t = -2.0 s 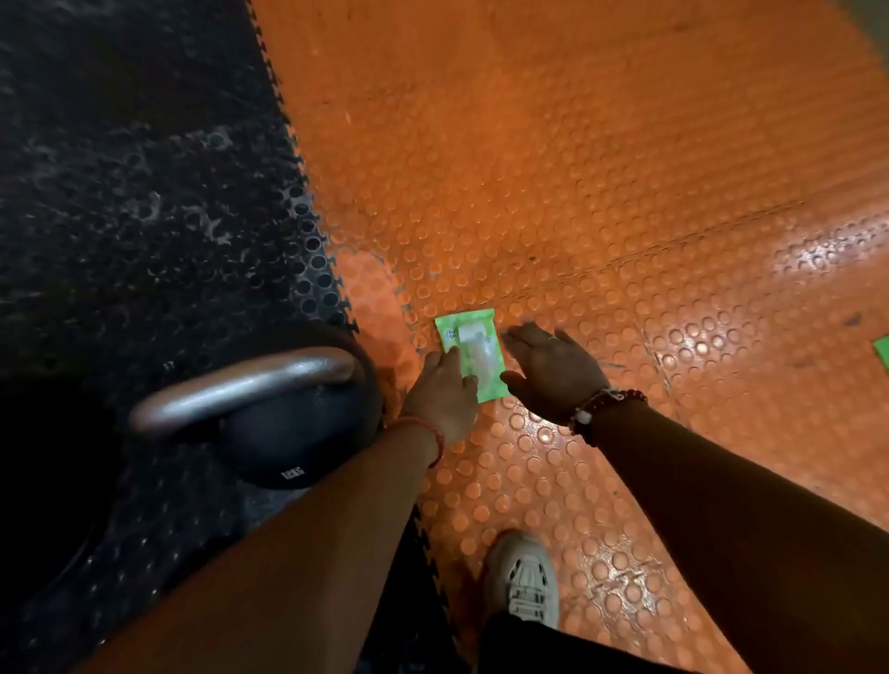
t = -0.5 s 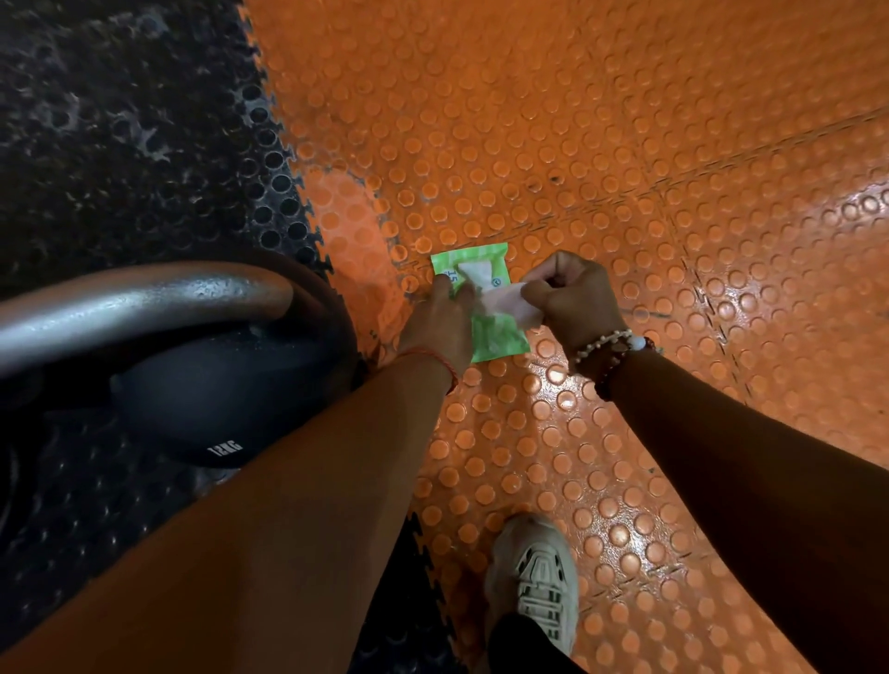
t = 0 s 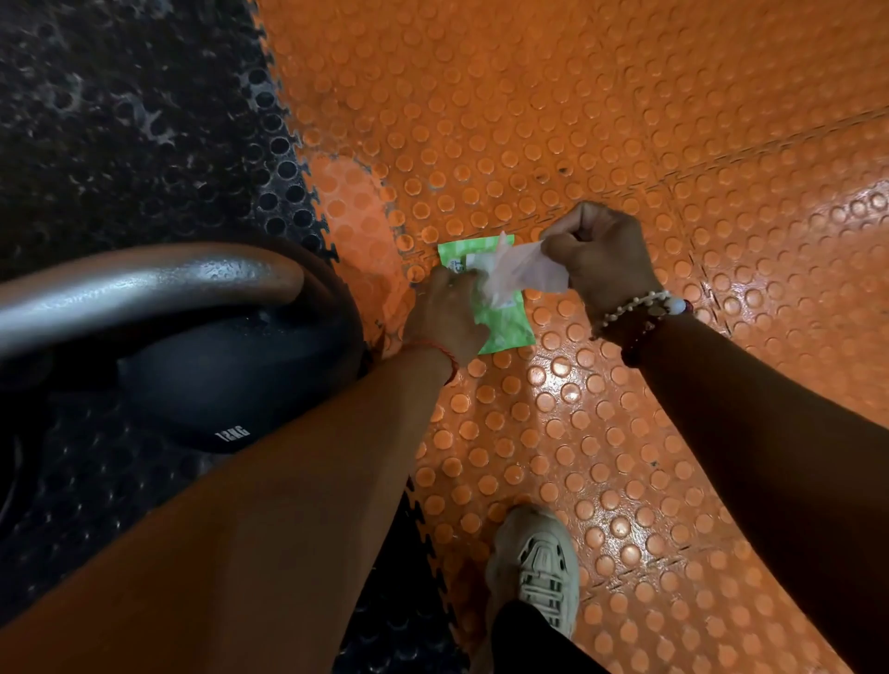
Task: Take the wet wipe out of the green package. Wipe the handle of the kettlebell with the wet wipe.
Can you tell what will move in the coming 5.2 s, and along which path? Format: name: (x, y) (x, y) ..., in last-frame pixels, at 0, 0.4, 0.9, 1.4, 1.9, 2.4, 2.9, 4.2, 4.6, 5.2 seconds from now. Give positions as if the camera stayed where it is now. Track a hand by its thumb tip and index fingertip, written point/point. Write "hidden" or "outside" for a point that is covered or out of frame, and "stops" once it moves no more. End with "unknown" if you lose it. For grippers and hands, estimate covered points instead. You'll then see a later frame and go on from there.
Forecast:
white wet wipe: (520, 268) (520, 253) (537, 242) (524, 252) (532, 247) (501, 256) (499, 250) (591, 138) (560, 174) (499, 165)
left hand: (481, 328)/(480, 276) (493, 308)/(472, 286) (513, 288)/(498, 263) (460, 238)/(466, 230) (456, 230)/(476, 234) (471, 210)/(490, 222) (474, 201)/(481, 237) (464, 160)/(523, 152) (452, 109)/(532, 76) (431, 172)/(435, 152)
right hand: (547, 242)/(545, 243) (557, 215)/(552, 210) (573, 208)/(572, 203) (609, 222)/(598, 227) (616, 204)/(602, 197) (532, 258)/(526, 257) (554, 272)/(561, 221) (632, 176)/(600, 184) (656, 122)/(599, 81) (587, 29)/outside

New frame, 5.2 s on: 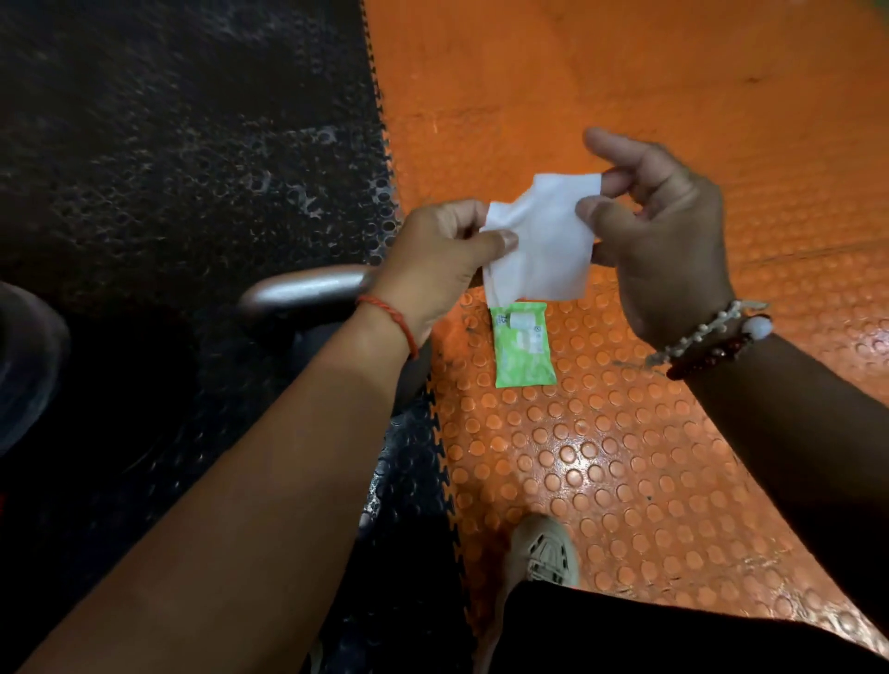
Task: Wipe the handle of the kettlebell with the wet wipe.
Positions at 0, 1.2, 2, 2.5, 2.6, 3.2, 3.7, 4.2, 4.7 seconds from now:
white wet wipe: (545, 242) (382, 369) (452, 321) (423, 319) (427, 307) (432, 311) (431, 318) (421, 318) (429, 315)
left hand: (515, 242)/(519, 234) (359, 364)/(359, 353) (286, 348)/(270, 320) (288, 341)/(273, 318) stops
right hand: (580, 200)/(587, 137) (401, 355)/(403, 327) (458, 325)/(449, 324) (430, 316)/(409, 302) (431, 310)/(409, 295) (429, 303)/(425, 287) (434, 317)/(425, 296) (431, 312)/(416, 298) (434, 308)/(418, 299)

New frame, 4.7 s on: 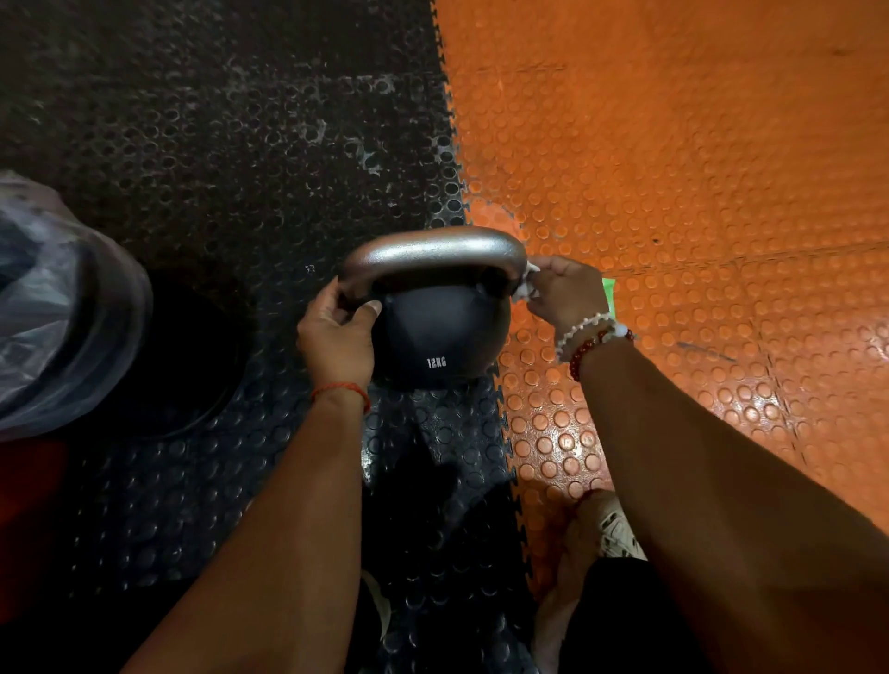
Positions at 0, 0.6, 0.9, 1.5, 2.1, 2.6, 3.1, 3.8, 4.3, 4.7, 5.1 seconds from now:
white wet wipe: (526, 285) (528, 251) (526, 263) (522, 285) (507, 294) (498, 292) (492, 283) (491, 286) (527, 284) (519, 237) (515, 232)
right hand: (530, 278)/(519, 267) (528, 261)/(509, 257) (525, 256)/(506, 261) (529, 284)/(518, 265) (522, 291)/(518, 280) (514, 300)/(508, 292) (497, 284)/(494, 278) (503, 291)/(500, 283) (531, 273)/(518, 267) (522, 253)/(513, 253) (517, 246)/(507, 246)

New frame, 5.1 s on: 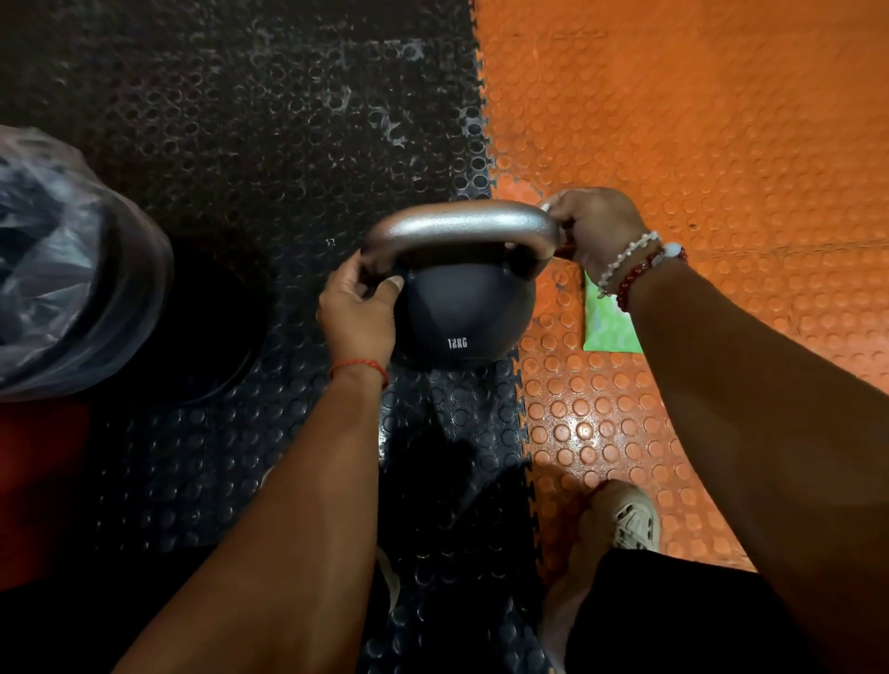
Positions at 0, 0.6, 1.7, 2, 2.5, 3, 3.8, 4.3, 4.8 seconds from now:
white wet wipe: (547, 208) (553, 220) (510, 258) (519, 266) (513, 256) (519, 269) (525, 269) stops
left hand: (399, 281)/(387, 257) (397, 289)/(378, 256) (496, 263)/(501, 253) (509, 270)/(521, 257) (510, 256)/(521, 250) (508, 269)/(522, 254) (519, 271)/(524, 257) (516, 273)/(514, 253) (522, 274)/(528, 257)
right hand: (549, 224)/(538, 224) (562, 242)/(541, 232) (553, 267)/(539, 271) (543, 290)/(526, 283) (539, 303)/(522, 278) (528, 305)/(536, 276) (529, 304)/(533, 276) (527, 308)/(520, 289) (527, 308)/(526, 277)

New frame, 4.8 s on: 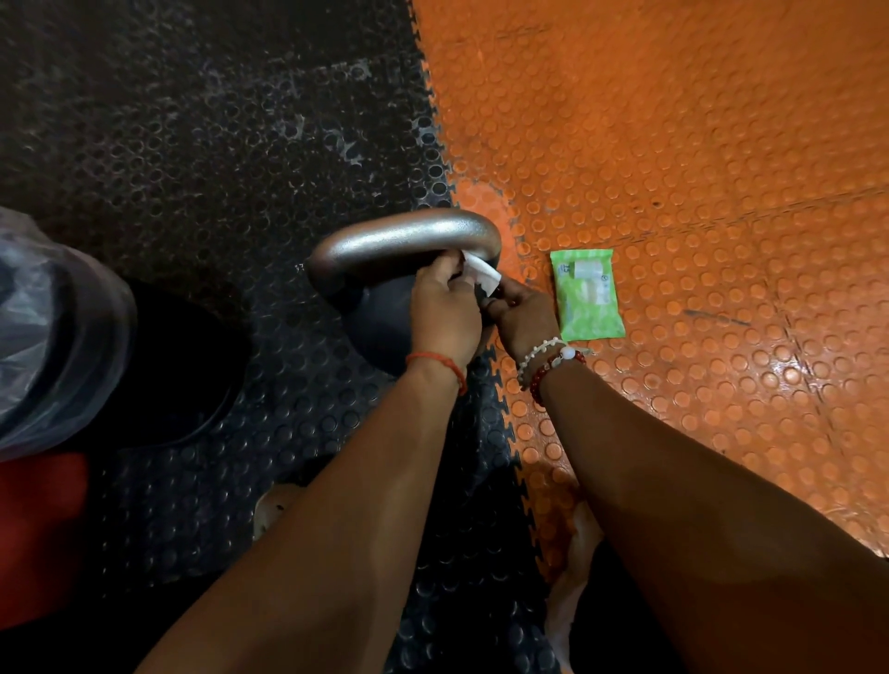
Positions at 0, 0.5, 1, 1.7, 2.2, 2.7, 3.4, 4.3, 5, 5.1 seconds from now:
white wet wipe: (481, 272) (470, 264) (475, 264) (466, 256) (459, 253) (477, 268) (465, 263) (477, 259) (488, 247) (489, 249)
left hand: (473, 276)/(479, 259) (465, 267)/(473, 249) (467, 266)/(476, 245) (464, 269)/(470, 244) (453, 264)/(461, 239) (462, 274)/(469, 257) (460, 268)/(466, 251) (466, 260)/(470, 248) (461, 262)/(467, 256) (458, 272)/(467, 260)
right hand: (489, 308)/(486, 278) (488, 306)/(487, 276) (487, 306)/(491, 278) (490, 304)/(494, 274) (490, 303)/(496, 276) (489, 306)/(487, 276) (488, 305)/(494, 275) (489, 303)/(493, 274) (499, 257)/(491, 252) (497, 259)/(494, 249)

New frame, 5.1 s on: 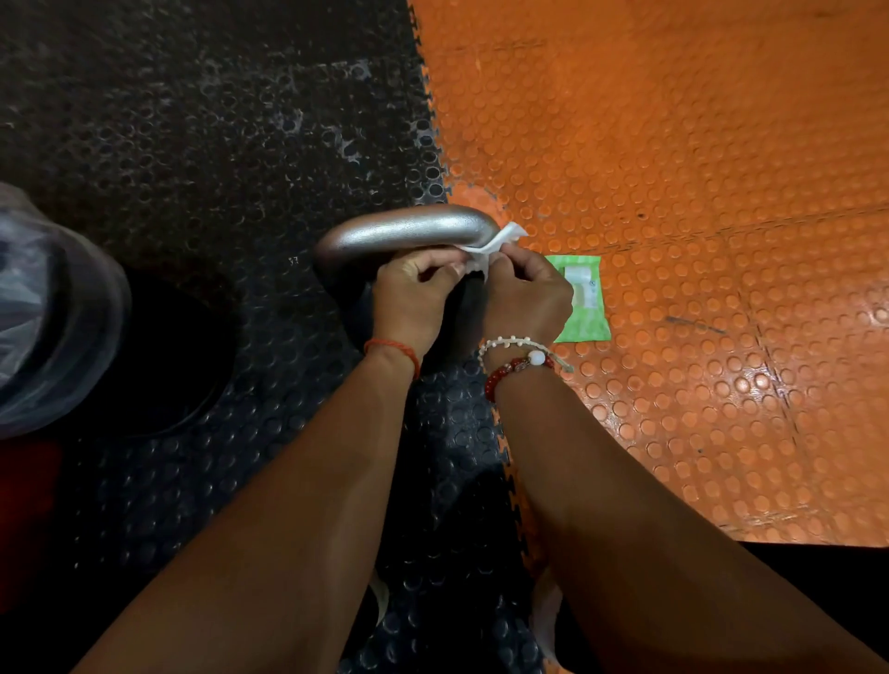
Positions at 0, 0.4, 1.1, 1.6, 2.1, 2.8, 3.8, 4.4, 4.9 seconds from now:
white wet wipe: (492, 246) (491, 260) (498, 229) (502, 234) (506, 242) (501, 226) (503, 232) (504, 234) (501, 225)
left hand: (461, 267)/(470, 256) (414, 323)/(420, 276) (414, 326)/(422, 278) (413, 324)/(412, 272) (414, 323)/(413, 271) (414, 323)/(413, 271) (411, 324)/(396, 276) (407, 317)/(361, 302) (381, 287)/(355, 281)
right hand: (500, 257)/(497, 247) (509, 256)/(501, 241) (507, 243)/(491, 220) (515, 236)/(484, 223) (502, 225)/(479, 225) (496, 213)/(473, 216) (499, 212)/(477, 221) (500, 218)/(475, 220) (509, 222)/(478, 220)

